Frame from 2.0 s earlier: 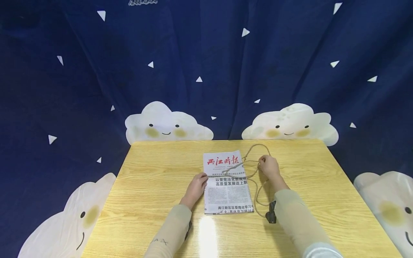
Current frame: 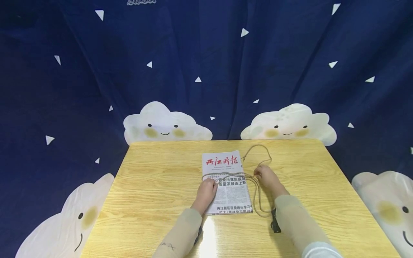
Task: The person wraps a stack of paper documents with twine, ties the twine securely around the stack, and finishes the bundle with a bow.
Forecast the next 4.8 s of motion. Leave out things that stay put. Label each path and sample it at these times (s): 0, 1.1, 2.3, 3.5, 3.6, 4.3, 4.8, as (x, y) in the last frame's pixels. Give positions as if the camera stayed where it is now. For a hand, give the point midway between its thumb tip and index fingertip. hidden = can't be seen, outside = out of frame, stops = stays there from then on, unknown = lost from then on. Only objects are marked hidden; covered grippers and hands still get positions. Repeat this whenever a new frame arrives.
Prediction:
length of brown twine: (244, 176) (238, 177) (233, 177) (233, 174) (233, 174) (233, 177) (234, 178)
left hand: (218, 186) (171, 185) (199, 180) (212, 178) (212, 179) (192, 180) (186, 179)
right hand: (257, 174) (262, 178) (259, 179) (259, 181) (259, 181) (264, 180) (268, 182)

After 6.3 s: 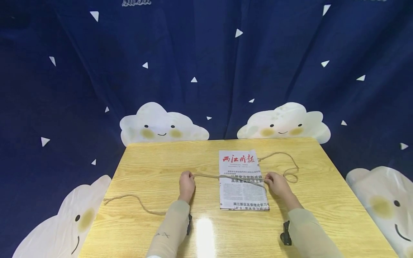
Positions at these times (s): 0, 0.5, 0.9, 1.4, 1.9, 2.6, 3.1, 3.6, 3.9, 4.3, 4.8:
left hand: (196, 177) (209, 179) (218, 180) (214, 181) (201, 180) (189, 179) (211, 175) (211, 180) (212, 180) (220, 188) (227, 206)
right hand: (267, 180) (263, 177) (261, 174) (261, 172) (265, 175) (268, 178) (265, 179) (265, 179) (264, 177) (260, 168) (257, 170)

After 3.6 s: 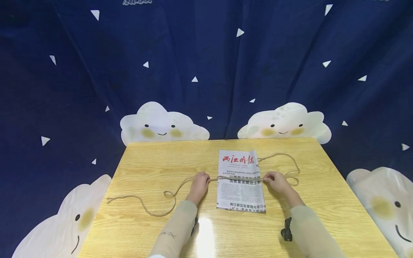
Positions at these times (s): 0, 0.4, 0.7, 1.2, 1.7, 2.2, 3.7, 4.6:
left hand: (212, 179) (212, 180) (220, 188) (227, 206) (220, 205) (212, 190) (211, 181) (204, 187)
right hand: (265, 179) (264, 177) (260, 168) (257, 170) (257, 173) (258, 186) (256, 184) (264, 182)

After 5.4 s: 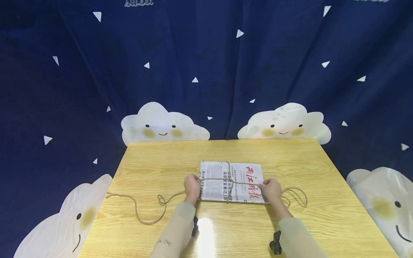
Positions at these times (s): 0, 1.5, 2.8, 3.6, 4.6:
stack of folded newspapers: (232, 182) (233, 184) (231, 177) (227, 180) (225, 187)
length of brown twine: (230, 181) (231, 182) (230, 176) (221, 179) (218, 187)
left hand: (201, 180) (199, 183) (198, 173) (194, 173) (196, 185)

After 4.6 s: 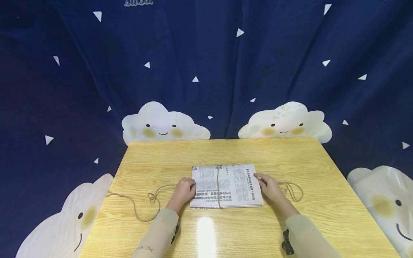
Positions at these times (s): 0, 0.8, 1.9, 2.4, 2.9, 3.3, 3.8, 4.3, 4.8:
length of brown twine: (219, 186) (219, 186) (218, 186) (218, 185) (220, 178) stops
left hand: (197, 184) (198, 182) (181, 170) (179, 156) (221, 161) (230, 182) (209, 176) (196, 179) (200, 182)

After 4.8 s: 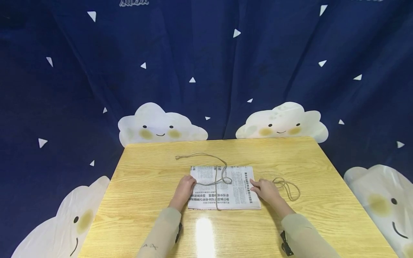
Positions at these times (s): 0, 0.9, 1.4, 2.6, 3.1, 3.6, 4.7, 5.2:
length of brown twine: (219, 181) (220, 183) (222, 185) (229, 186) (231, 188) (232, 188) (226, 187) (226, 187)
right hand: (252, 184) (230, 175) (236, 178) (270, 176) (285, 184) unknown

